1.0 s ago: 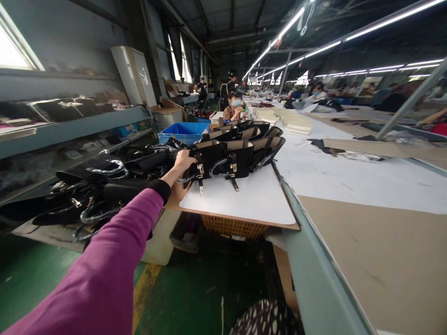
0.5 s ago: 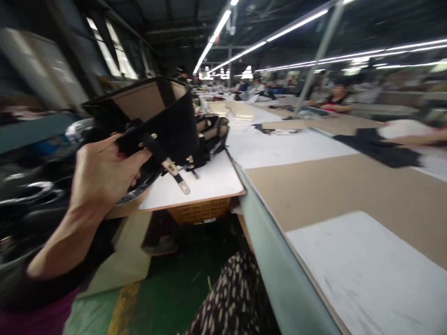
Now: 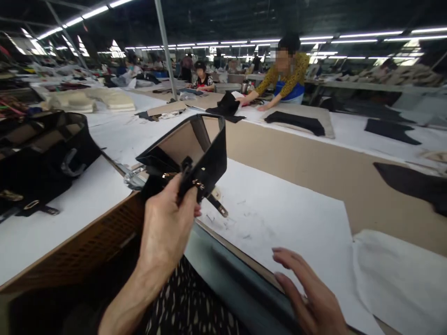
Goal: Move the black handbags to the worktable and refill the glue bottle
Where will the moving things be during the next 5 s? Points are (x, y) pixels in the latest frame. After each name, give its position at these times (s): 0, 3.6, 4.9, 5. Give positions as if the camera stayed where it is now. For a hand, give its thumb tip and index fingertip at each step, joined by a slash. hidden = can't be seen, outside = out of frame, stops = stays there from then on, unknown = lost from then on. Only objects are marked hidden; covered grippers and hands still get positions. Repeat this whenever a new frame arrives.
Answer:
black handbag with gold buckles: (187, 156) (251, 206) (252, 211) (253, 212)
left hand: (203, 195)/(198, 184) (251, 233)/(239, 231) (257, 194)/(281, 194) (257, 193)/(285, 191)
right hand: (278, 274)/(274, 251) (307, 242)/(307, 228) (280, 198)/(277, 191) (281, 198)/(277, 189)

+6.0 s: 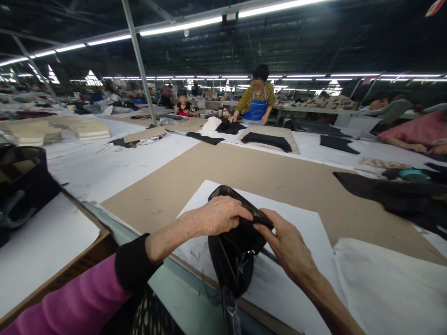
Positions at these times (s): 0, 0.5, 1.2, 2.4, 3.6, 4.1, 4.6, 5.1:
black handbag with gold buckles: (235, 242) (235, 241) (234, 235) (235, 234) (236, 234) (236, 236) (234, 242) (277, 258)
left hand: (238, 219)/(254, 225) (239, 208)/(237, 210) (225, 193)/(227, 196) (226, 192)/(229, 195) (225, 189)/(234, 182) (225, 189)/(234, 182) (225, 187)/(234, 181) (272, 230)/(254, 190)
right hand: (261, 223)/(256, 215) (256, 216)/(254, 212) (259, 210)/(256, 212) (256, 200)/(254, 206) (262, 202)/(266, 213) (270, 204)/(270, 216) (234, 197)/(235, 199) (282, 211)/(287, 218)

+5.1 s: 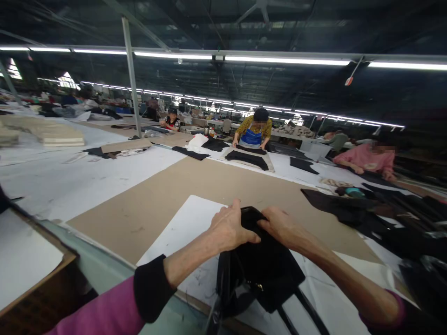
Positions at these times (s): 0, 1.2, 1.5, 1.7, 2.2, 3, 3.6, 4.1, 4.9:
black handbag with gold buckles: (258, 265) (264, 276) (267, 276) (268, 276) (268, 275) (264, 276) (262, 273) (259, 274) (247, 266)
left hand: (254, 238)/(238, 204) (251, 228)/(250, 226) (257, 230)/(256, 227) (260, 229)/(258, 227) (256, 225)/(257, 224) (259, 225)/(256, 226) (243, 226)/(243, 224) (242, 217)/(243, 222) (218, 245)/(219, 239)
right hand: (262, 222)/(265, 228) (265, 227)/(261, 228) (268, 226)/(263, 229) (268, 225)/(262, 228) (266, 224)/(262, 230) (258, 224)/(252, 227) (258, 225)/(257, 232) (245, 222)/(247, 228) (259, 227)/(259, 231)

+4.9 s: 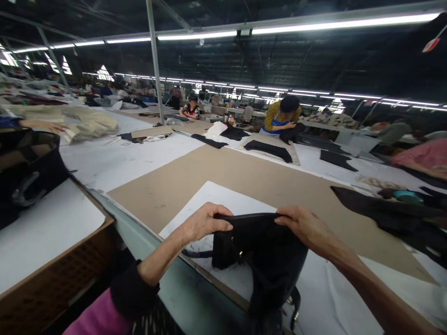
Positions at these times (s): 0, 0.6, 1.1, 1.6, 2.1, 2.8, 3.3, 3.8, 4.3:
left hand: (233, 228)/(235, 223) (232, 218)/(234, 225) (234, 213)/(247, 213) (256, 213)/(254, 216) (256, 216)/(270, 219) (273, 218)/(274, 222) (239, 209)/(239, 212) (240, 213)/(236, 217) (235, 209)/(231, 219)
right hand: (279, 218)/(278, 223) (280, 220)/(287, 230) (284, 222)/(290, 232) (284, 223)/(292, 234) (285, 224)/(296, 234) (279, 223)/(276, 225) (275, 215)/(282, 228) (249, 213)/(257, 223) (284, 214)/(292, 227)

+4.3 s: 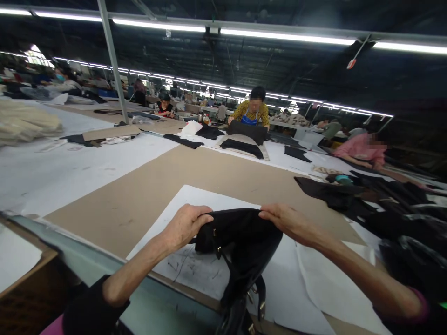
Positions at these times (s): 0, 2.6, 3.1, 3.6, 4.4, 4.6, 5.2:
black handbag with gold buckles: (243, 249) (249, 223) (254, 246) (257, 250) (259, 247) (257, 244) (253, 241)
left hand: (213, 216)/(210, 227) (196, 221)/(201, 198) (211, 219)/(224, 196) (239, 221)/(244, 214) (258, 217)/(256, 221) (257, 215)/(254, 219) (256, 210)/(256, 213)

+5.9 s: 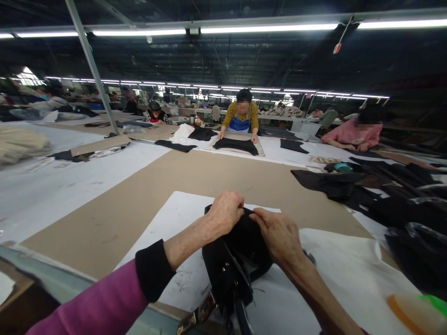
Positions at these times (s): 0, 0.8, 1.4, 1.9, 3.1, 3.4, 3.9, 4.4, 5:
black handbag with gold buckles: (236, 251) (234, 247) (234, 246) (233, 246) (249, 268) (247, 269) (249, 266) (250, 269) (254, 271)
left hand: (239, 211)/(241, 214) (220, 216)/(227, 215) (224, 212)/(225, 217) (224, 210)/(224, 217) (217, 219)/(228, 221) (216, 213)/(221, 218) (218, 213)/(221, 219) (218, 212)/(221, 216) (219, 213)/(228, 211)
right hand: (254, 214)/(253, 218) (253, 212)/(253, 218) (239, 210)/(243, 215) (235, 209)/(241, 218) (252, 220)/(257, 228) (246, 223)/(254, 226) (238, 216)/(244, 221) (230, 219)/(235, 217) (226, 216)/(228, 212)

